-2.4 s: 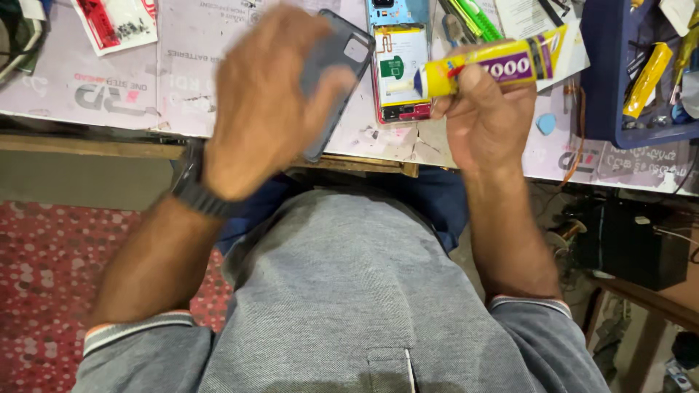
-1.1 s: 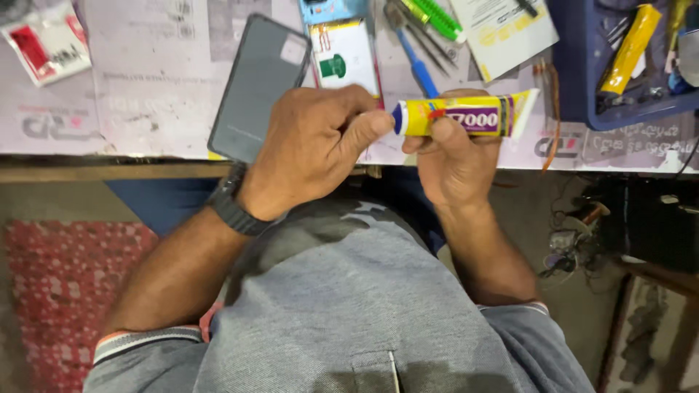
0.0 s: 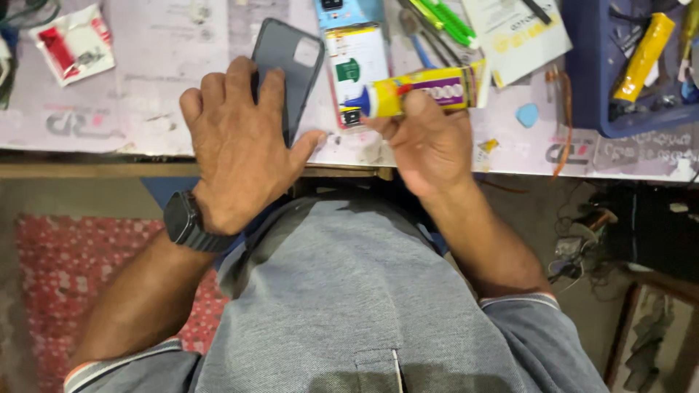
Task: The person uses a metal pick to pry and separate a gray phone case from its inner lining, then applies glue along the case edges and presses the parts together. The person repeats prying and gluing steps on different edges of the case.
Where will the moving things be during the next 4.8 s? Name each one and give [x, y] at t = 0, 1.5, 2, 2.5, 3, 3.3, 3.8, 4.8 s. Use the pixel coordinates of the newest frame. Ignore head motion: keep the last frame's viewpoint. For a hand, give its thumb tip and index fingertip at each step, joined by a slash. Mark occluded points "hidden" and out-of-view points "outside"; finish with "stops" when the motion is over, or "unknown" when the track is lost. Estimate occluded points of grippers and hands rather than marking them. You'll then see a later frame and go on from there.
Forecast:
gray phone back cover with red-blue outer side: [284, 82] [222, 111] [221, 96] [232, 90] [282, 89] [283, 99] [279, 129] [284, 131]
yellow T7000 glue tube: [424, 92] [372, 63] [389, 90] [433, 80] [472, 69] [464, 54] stops
left hand: [317, 134]/[274, 72] [283, 192]/[250, 150] [279, 168]/[247, 132] [292, 162]/[229, 118] [267, 126]/[253, 123] [271, 140]/[278, 146] [267, 155]/[286, 165] [272, 170]/[271, 173]
right hand: [418, 98]/[413, 78] [362, 75]/[373, 51] [372, 107]/[387, 82] [407, 94]/[432, 49] [473, 66]/[489, 38] [348, 130]/[354, 78] [325, 144]/[322, 139] [326, 157]/[326, 138]

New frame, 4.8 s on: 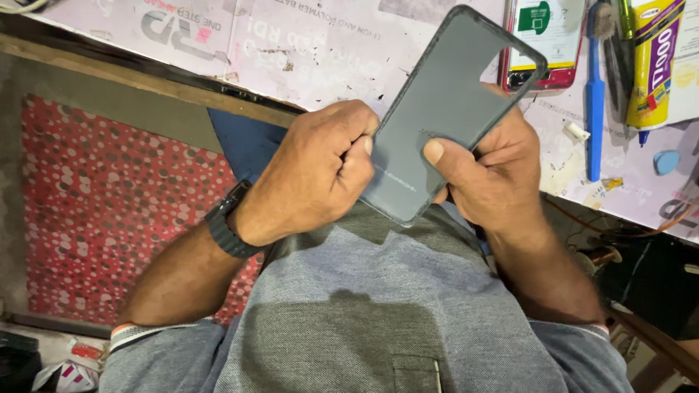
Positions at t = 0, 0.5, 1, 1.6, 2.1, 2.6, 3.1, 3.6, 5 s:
gray phone back cover with red-blue outer side: [448, 115] [452, 114] [470, 110] [464, 116] [462, 114] [437, 124] [422, 151] [416, 163] [421, 206]
left hand: [367, 142]/[361, 144] [376, 135]/[358, 143] [375, 140]/[362, 145] [383, 141]/[367, 149] [389, 132]/[371, 141] [394, 105]/[374, 117] [397, 97]/[373, 111] [390, 105]/[363, 120] [419, 116]/[388, 120]
right hand: [434, 143]/[437, 118] [437, 141]/[437, 132] [449, 140]/[449, 134] [413, 164]/[412, 151] [414, 159]/[410, 139] [406, 173]/[408, 134] [403, 163]/[405, 126] [400, 174]/[397, 140] [407, 213]/[394, 180]

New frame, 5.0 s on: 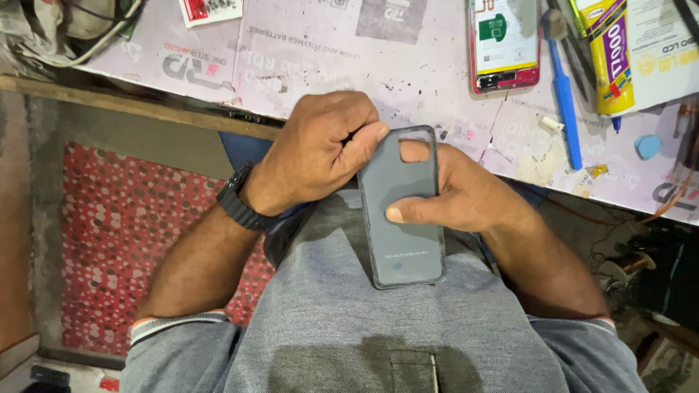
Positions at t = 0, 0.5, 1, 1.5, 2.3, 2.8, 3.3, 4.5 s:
gray phone back cover with red-blue outer side: [401, 204] [405, 171] [340, 120] [288, 85] [306, 71] [315, 55] [295, 47] [379, 96]
yellow T7000 glue tube: [609, 52] [609, 52] [609, 52] [609, 52] [609, 52] [609, 52] [609, 52] [591, 89]
left hand: [385, 124]/[362, 132] [355, 136]/[379, 118] [362, 158]/[333, 60] [174, 82]/[314, 19] [179, 62]/[303, 7] [218, 51]/outside [322, 97]/[347, 69] [358, 111]/[349, 78]
right hand: [392, 214]/[378, 185] [398, 182]/[398, 159] [339, 185]/[350, 109] [367, 171]/[360, 123] [388, 137]/[368, 121] [391, 134]/[376, 108] [481, 120]/[496, 97] [546, 111]/[591, 69]

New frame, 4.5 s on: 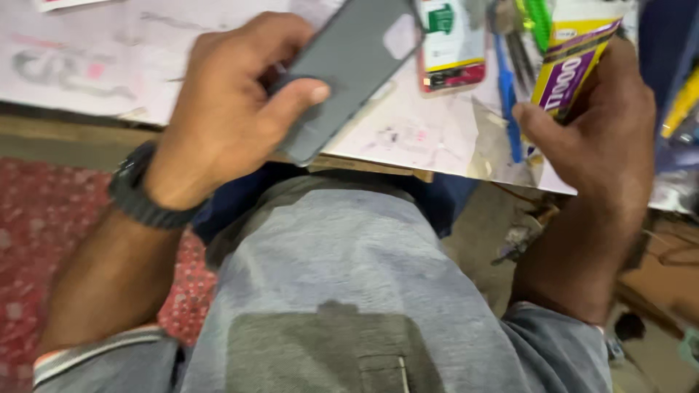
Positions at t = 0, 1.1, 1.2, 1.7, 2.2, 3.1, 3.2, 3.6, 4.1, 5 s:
gray phone back cover with red-blue outer side: [344, 71] [324, 55] [323, 54] [314, 53] [312, 56] [317, 54] [330, 55] [312, 103] [332, 161] [291, 84]
yellow T7000 glue tube: [565, 76] [585, 71] [585, 63] [599, 61] [528, 64] stops
thin metal pick: [569, 45] [569, 45] [569, 45] [569, 45] [569, 45] [561, 57] [561, 62] [476, 135] [394, 205] [330, 134]
left hand: [318, 88]/[306, 45] [309, 72]/[293, 35] [307, 72]/[290, 34] [302, 72]/[284, 36] [298, 75]/[282, 35] [305, 62]/[289, 27] [309, 63]/[302, 16] [300, 124]/[301, 107] [329, 172]/[310, 162] [298, 109]/[253, 93]
right hand: [517, 98]/[565, 55] [565, 77]/[559, 60] [576, 79]/[575, 68] [553, 107]/[571, 94] [598, 73]/[601, 78] [527, 86]/[542, 67] [534, 75]/[544, 50] [496, 119]/[514, 109] [379, 194]/[379, 182] [347, 135]/[358, 127]

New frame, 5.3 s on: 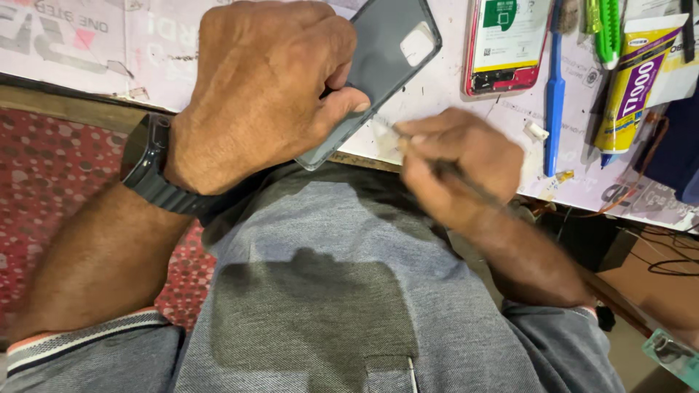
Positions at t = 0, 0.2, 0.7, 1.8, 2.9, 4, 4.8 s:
thin metal pick: [446, 168] [452, 169] [443, 176] [441, 178] [403, 202] [443, 163] [414, 178]
left hand: [370, 105]/[327, 79] [372, 108]/[330, 81] [373, 111]/[331, 80] [374, 112]/[330, 83] [372, 95]/[334, 67] [378, 98]/[335, 71] [373, 106]/[330, 75]
right hand: [412, 135]/[426, 133] [422, 133]/[433, 131] [412, 139]/[431, 140] [402, 148]/[418, 151] [375, 170]/[394, 178] [410, 148]/[408, 151] [410, 142]/[422, 145]

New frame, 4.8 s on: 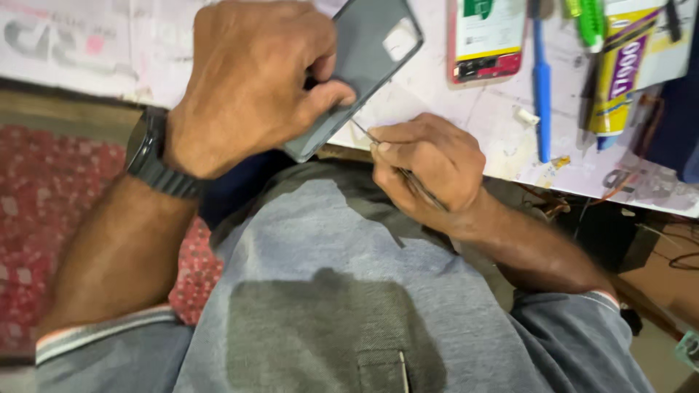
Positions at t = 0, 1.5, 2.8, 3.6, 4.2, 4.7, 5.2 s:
gray phone back cover with red-blue outer side: [352, 68] [345, 63] [350, 66] [349, 57] [348, 49] [346, 34] [270, 11]
thin metal pick: [404, 171] [465, 127] [391, 184] [407, 170] [636, 112] [578, 22] [661, 55]
left hand: [352, 103]/[308, 76] [349, 104]/[305, 77] [349, 96]/[305, 75] [350, 90]/[306, 71] [349, 75]/[308, 54] [328, 36]/[297, 7] outside/[214, 12]
right hand: [393, 136]/[403, 137] [424, 98]/[441, 96] [385, 136]/[395, 146] [373, 145]/[376, 151] [621, 82]/[628, 80] [565, 35]/[575, 38] [515, 67]/[491, 76]

